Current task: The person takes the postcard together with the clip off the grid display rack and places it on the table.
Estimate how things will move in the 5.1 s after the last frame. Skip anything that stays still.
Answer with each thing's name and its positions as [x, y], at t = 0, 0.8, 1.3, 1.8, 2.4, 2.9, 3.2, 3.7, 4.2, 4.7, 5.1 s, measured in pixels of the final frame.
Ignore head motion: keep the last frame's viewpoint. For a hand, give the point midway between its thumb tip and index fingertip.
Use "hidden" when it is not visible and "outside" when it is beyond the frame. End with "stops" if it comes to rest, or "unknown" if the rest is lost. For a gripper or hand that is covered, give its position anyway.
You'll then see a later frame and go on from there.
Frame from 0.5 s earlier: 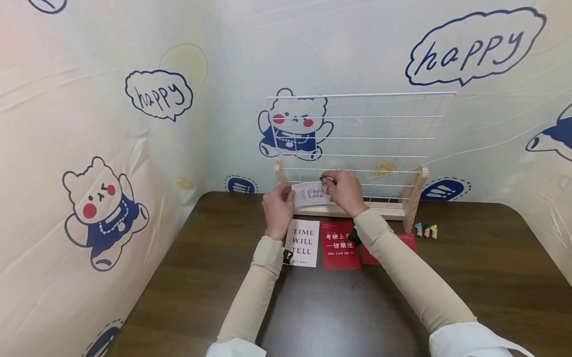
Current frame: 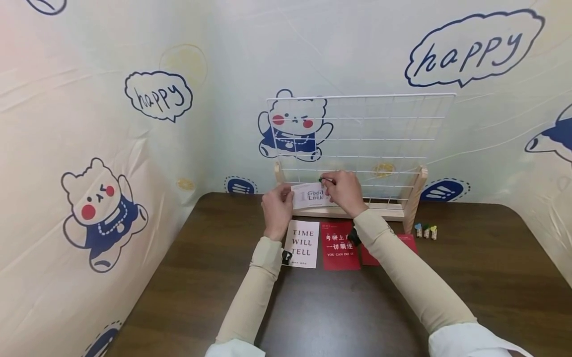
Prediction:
white Good Luck postcard: [315, 194] [315, 195] [315, 195] [315, 196] [314, 197] [316, 200] [316, 201] [319, 204] [324, 209] stops
small wooden clip with green decoration: [324, 180] [323, 180] [322, 178] [322, 177] [324, 176] [338, 175] [346, 177] [359, 180] [375, 182] [387, 188] [397, 191]
left hand: [284, 189] [283, 190] [283, 190] [282, 190] [282, 192] [282, 194] [283, 195] [285, 199] [289, 201] stops
right hand: [314, 178] [312, 178] [312, 176] [312, 175] [314, 174] [328, 174] [337, 175] [350, 179] [366, 181] [379, 187] [390, 191]

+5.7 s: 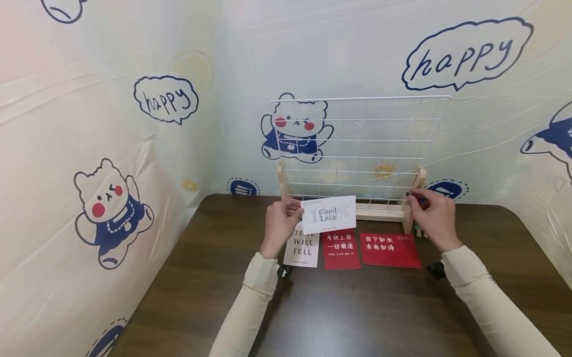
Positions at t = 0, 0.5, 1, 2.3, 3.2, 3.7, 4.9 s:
white Good Luck postcard: [329, 214] [330, 216] [335, 219] [351, 233] [364, 249] [369, 254] [378, 267]
small wooden clip with green decoration: [409, 194] [415, 196] [419, 201] [434, 210] [442, 217] [444, 222] [442, 227]
left hand: [294, 207] [295, 208] [299, 211] [315, 223] [329, 237] [334, 241] [344, 250]
right hand: [403, 194] [407, 195] [413, 200] [427, 209] [437, 213] [439, 218] [436, 222]

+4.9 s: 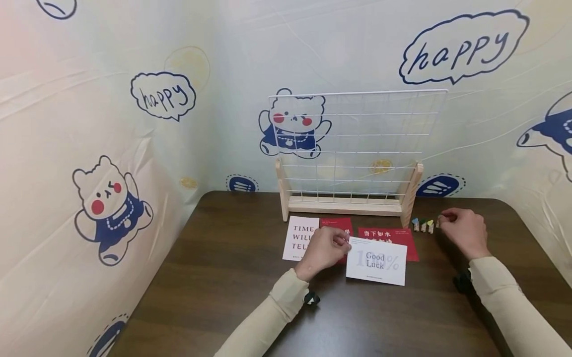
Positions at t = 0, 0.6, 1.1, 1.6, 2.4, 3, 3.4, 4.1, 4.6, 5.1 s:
white Good Luck postcard: [376, 261] [379, 266] [383, 269] [388, 273] [393, 278] stops
left hand: [342, 245] [344, 248] [347, 251] [351, 256] [356, 258] [356, 257] [358, 257] [357, 254] [357, 254] [353, 252]

